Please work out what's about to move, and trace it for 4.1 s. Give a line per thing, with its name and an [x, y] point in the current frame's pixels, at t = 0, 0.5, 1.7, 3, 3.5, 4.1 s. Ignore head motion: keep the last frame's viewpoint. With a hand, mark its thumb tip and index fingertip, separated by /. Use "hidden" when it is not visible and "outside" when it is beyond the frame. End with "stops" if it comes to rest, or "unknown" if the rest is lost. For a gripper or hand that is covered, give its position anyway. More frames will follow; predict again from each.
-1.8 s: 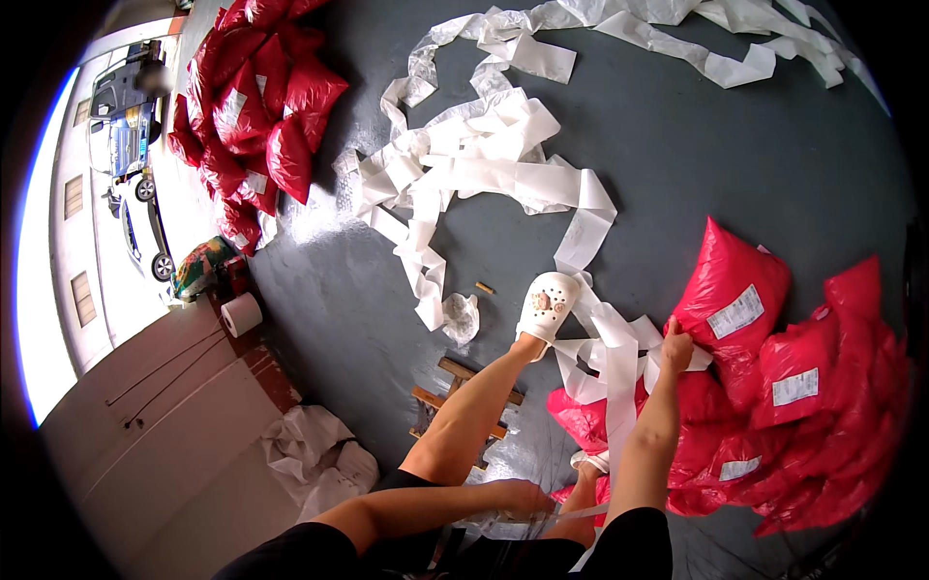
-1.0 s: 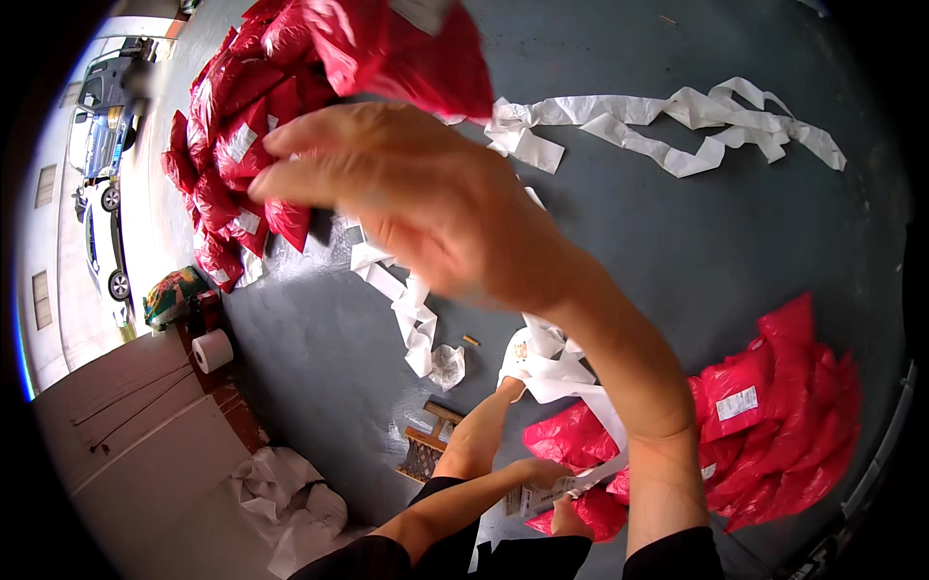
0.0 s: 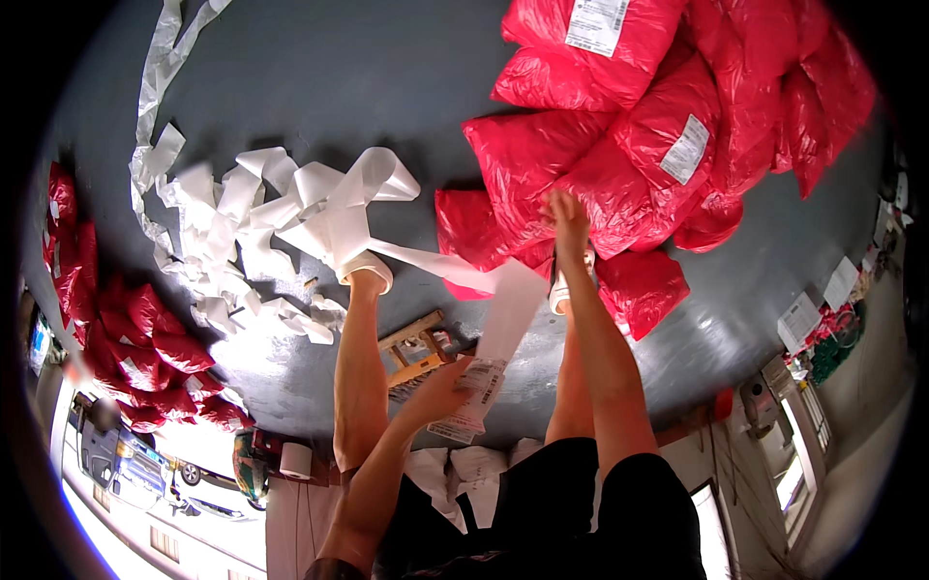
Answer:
stack of shipping labels on backing strip: [467, 399] [495, 378] [505, 436] [510, 444] [417, 498] [513, 498]
red mailer parcel: [598, 32] [630, 15] [69, 297] [69, 297] hidden hidden
red mailer parcel: [671, 133] [671, 133] [671, 133] [691, 153] hidden hidden
left hand: [469, 394]/[479, 361] [488, 375]/[510, 347] [495, 432]/[493, 408] [508, 448]/[494, 420] [390, 485]/[399, 459] [519, 484]/[489, 450]
right hand: [565, 190]/[555, 194] [665, 71]/[661, 91] [633, 224]/[639, 225] [669, 191]/[666, 193] outside/[185, 568] [538, 489]/[566, 463]

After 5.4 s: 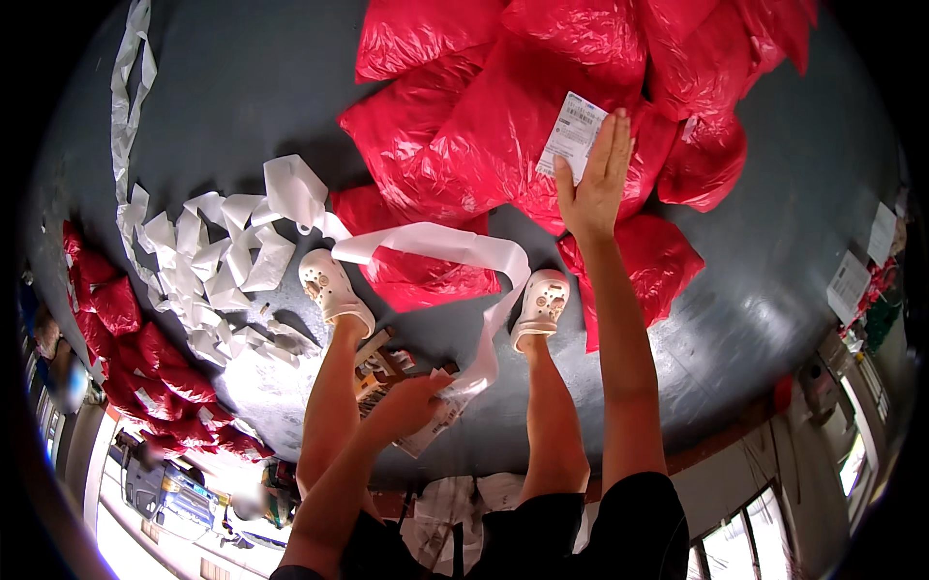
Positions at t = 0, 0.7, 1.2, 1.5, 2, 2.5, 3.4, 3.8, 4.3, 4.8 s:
stack of shipping labels on backing strip: [433, 418] [468, 399] [486, 412] [505, 408] [478, 403] [459, 400] [458, 418] [473, 402] [460, 413] [446, 426]
red mailer parcel: [537, 130] [537, 130] [537, 130] [537, 130] [537, 130] [537, 130] [537, 130] [537, 130] [537, 130] [390, 187]
red mailer parcel: [646, 268] [646, 268] [646, 268] [646, 268] [646, 268] [646, 268] [638, 263] [95, 372] hidden hidden
white shipping label: hidden [514, 335] [500, 371] [518, 376] [607, 337] [664, 265] [660, 250] [88, 404] hidden hidden
left hand: [440, 404]/[451, 384] [479, 383]/[477, 354] [498, 394]/[499, 369] [519, 397]/[517, 373] [497, 394]/[491, 362] [471, 393]/[461, 360] [477, 401]/[498, 381] [476, 393]/[492, 381] [464, 408]/[484, 395] [454, 428]/[463, 406]
right hand: [556, 150]/[610, 112] [531, 318]/[535, 301] [513, 389]/[514, 358] [531, 387]/[528, 362] [635, 324]/[615, 317] [632, 293]/[661, 264] [654, 289]/[657, 290] [222, 539]/[215, 528] [580, 217]/[591, 215] [323, 189]/[330, 181]

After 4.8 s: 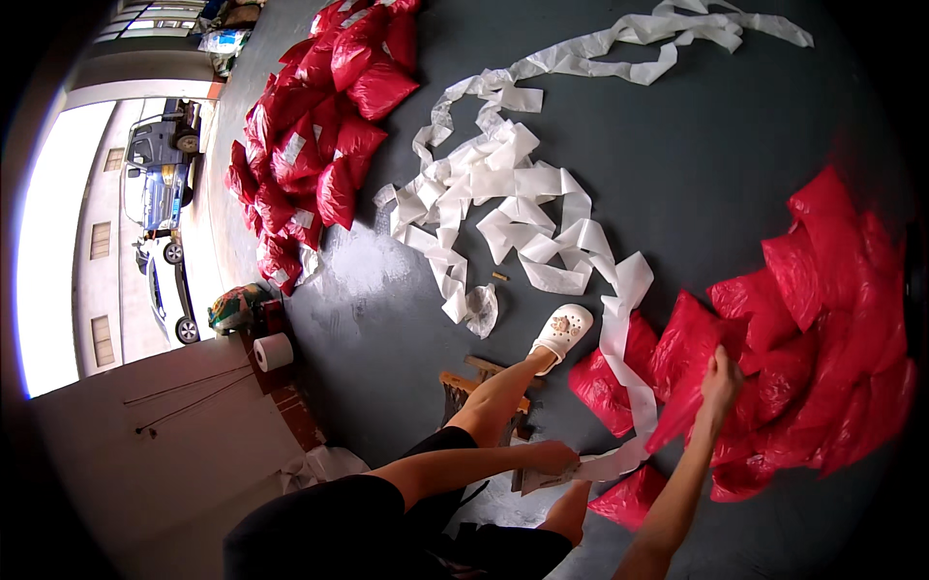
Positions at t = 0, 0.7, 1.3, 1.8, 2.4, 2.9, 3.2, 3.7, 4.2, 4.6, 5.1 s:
stack of shipping labels on backing strip: [549, 471] [589, 484] [613, 512] [542, 427] [345, 252] [596, 372] [607, 385] [563, 403] [562, 415] [488, 302] [516, 309]
long white backing paper strip: [501, 196] [501, 196] [501, 196] [501, 196] [503, 182] [553, 249] [541, 257] [541, 257] [541, 257] [544, 247] [556, 247]
white shipping label: hidden [610, 463] [648, 479] [648, 444] [687, 368] stops
white shipping label: hidden hidden hidden hidden hidden [602, 373] [660, 366] [581, 396] [592, 419] [637, 438] [625, 399]
left hand: [557, 477]/[570, 471] [591, 477]/[607, 455] [625, 501]/[627, 489] [558, 428]/[570, 409] [351, 259]/[355, 244] [613, 358]/[611, 354] [614, 388]/[629, 361] [573, 406]/[588, 389] [571, 421]/[593, 412] [499, 299]/[512, 285] [515, 315]/[525, 304]
right hand: [697, 357]/[700, 357] [626, 475]/[643, 459] [632, 502]/[653, 481] [677, 448]/[667, 438] [656, 376]/[693, 366] [634, 386]/[653, 368] [675, 362]/[683, 354] [580, 400]/[597, 382] [607, 423]/[607, 411] [615, 443]/[625, 437] [602, 388]/[630, 383]

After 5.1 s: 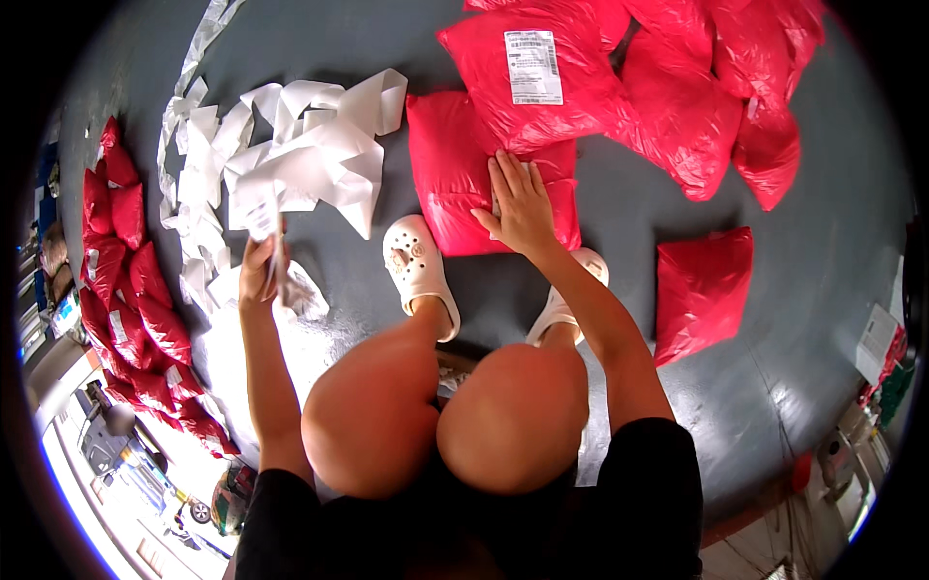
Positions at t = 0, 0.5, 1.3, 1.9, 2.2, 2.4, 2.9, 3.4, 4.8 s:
stack of shipping labels on backing strip: [270, 239] [518, 212] [486, 204] [481, 189] [521, 193] [578, 237] [574, 250] [591, 277] [322, 330]
long white backing paper strip: [276, 152] [251, 166] stops
white shipping label: [515, 186] [515, 193] [515, 205] stops
white shipping label: hidden [524, 197] [696, 108] [672, 117] stops
white shipping label: hidden hidden hidden hidden hidden [597, 207] [593, 211] [615, 245] [702, 321]
left hand: [272, 244]/[278, 225] [526, 195]/[530, 188] [499, 196]/[514, 178] [486, 176]/[492, 156] [540, 161]/[542, 164] [581, 231]/[578, 214] [585, 246]/[593, 202] [600, 279]/[612, 234] [328, 323]/[325, 283]
right hand: [479, 211]/[498, 166] [576, 165]/[585, 153] [763, 127]/[743, 118] [658, 80]/[688, 67] [620, 178]/[629, 157] [630, 205]/[631, 196] [597, 232]/[624, 185] [631, 262]/[640, 235] [637, 276]/[662, 253]

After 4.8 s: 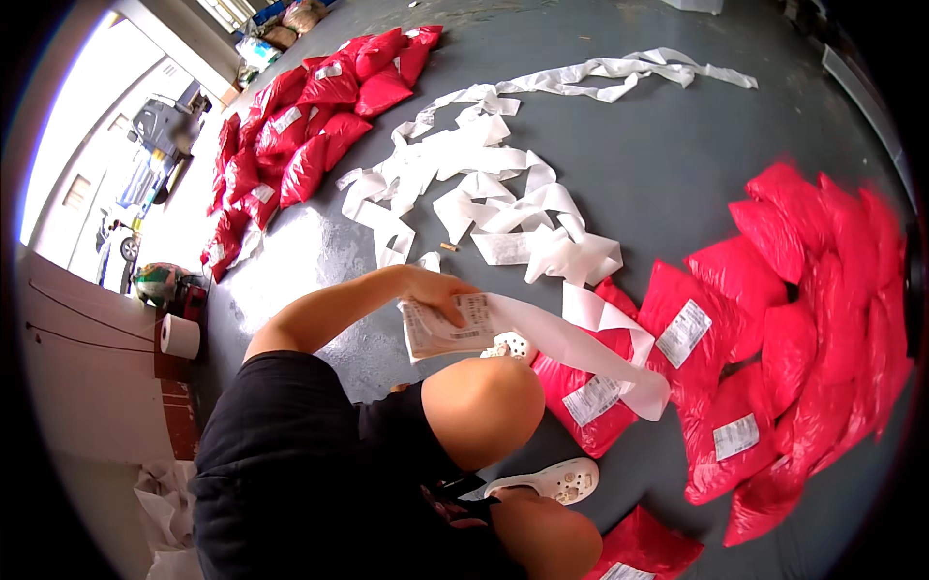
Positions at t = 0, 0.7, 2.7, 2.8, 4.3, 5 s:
stack of shipping labels on backing strip: [447, 325] [341, 337] [332, 318] [333, 321] [339, 290] [361, 270]
red mailer parcel: [643, 555] [491, 44] hidden hidden hidden hidden
red mailer parcel: [685, 333] [685, 333] [685, 333] [685, 333] [664, 248] [462, 43]
red mailer parcel: [588, 391] [588, 391] [364, 26] [375, 31] [469, 41] [469, 41]
white shipping label: [684, 333] [684, 333] [684, 333] [684, 333] [660, 201] [466, 44]
white shipping label: [592, 399] [592, 399] [392, 30] [394, 34] [380, 22] hidden
left hand: [463, 327]/[480, 309] [352, 323]/[370, 307] [339, 305]/[349, 294] [340, 305]/[349, 294] [341, 275]/[351, 266] [366, 253]/[377, 242]
right hand: [620, 510]/[646, 512] [505, 34]/[537, 34] [547, 173]/[550, 171] [592, 215]/[597, 216] [635, 238]/[634, 247] [697, 437]/[701, 429]

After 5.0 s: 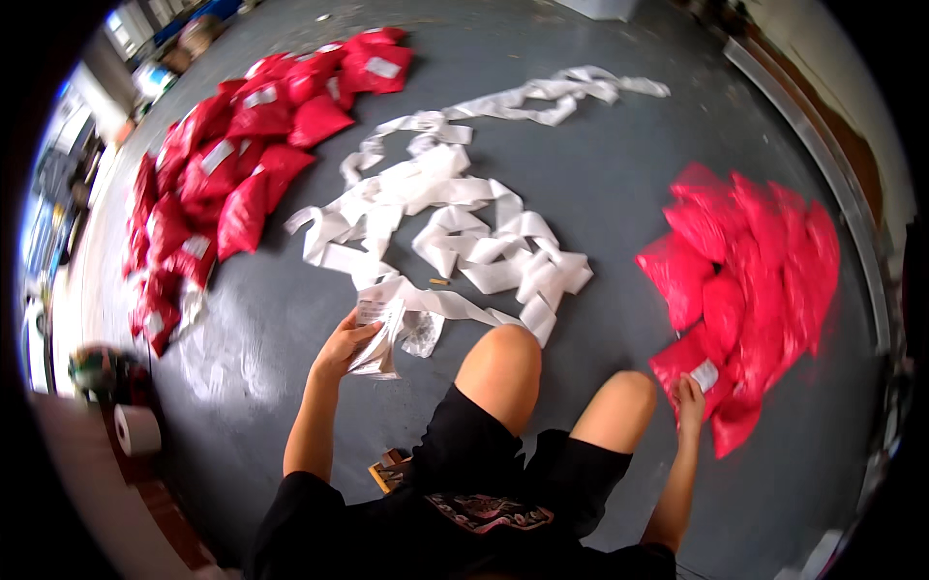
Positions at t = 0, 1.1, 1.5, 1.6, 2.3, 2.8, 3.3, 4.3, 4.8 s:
stack of shipping labels on backing strip: [373, 341] [476, 308] [278, 480] [209, 543] hidden hidden [898, 270] [858, 361] [854, 360]
long white backing paper strip: [436, 217] [436, 217] [436, 217] [436, 217] [436, 217] [436, 217] [876, 131] [775, 149] [748, 146]
red mailer parcel: [694, 374] [680, 359] [635, 56] outside hidden hidden hidden hidden hidden
white shipping label: [704, 376] [688, 368] [604, 63] outside hidden hidden hidden hidden hidden
white shipping label: hidden hidden hidden hidden [854, 83] [898, 261] [886, 240] [831, 229] [842, 210]
left hand: [376, 324]/[378, 309] [469, 284]/[472, 294] [257, 418]/[297, 432] [177, 483]/[224, 494] unknown
right hand: [676, 380]/[675, 374] [678, 403]/[674, 410] [625, 130]/[638, 153] outside/[490, 13] unknown

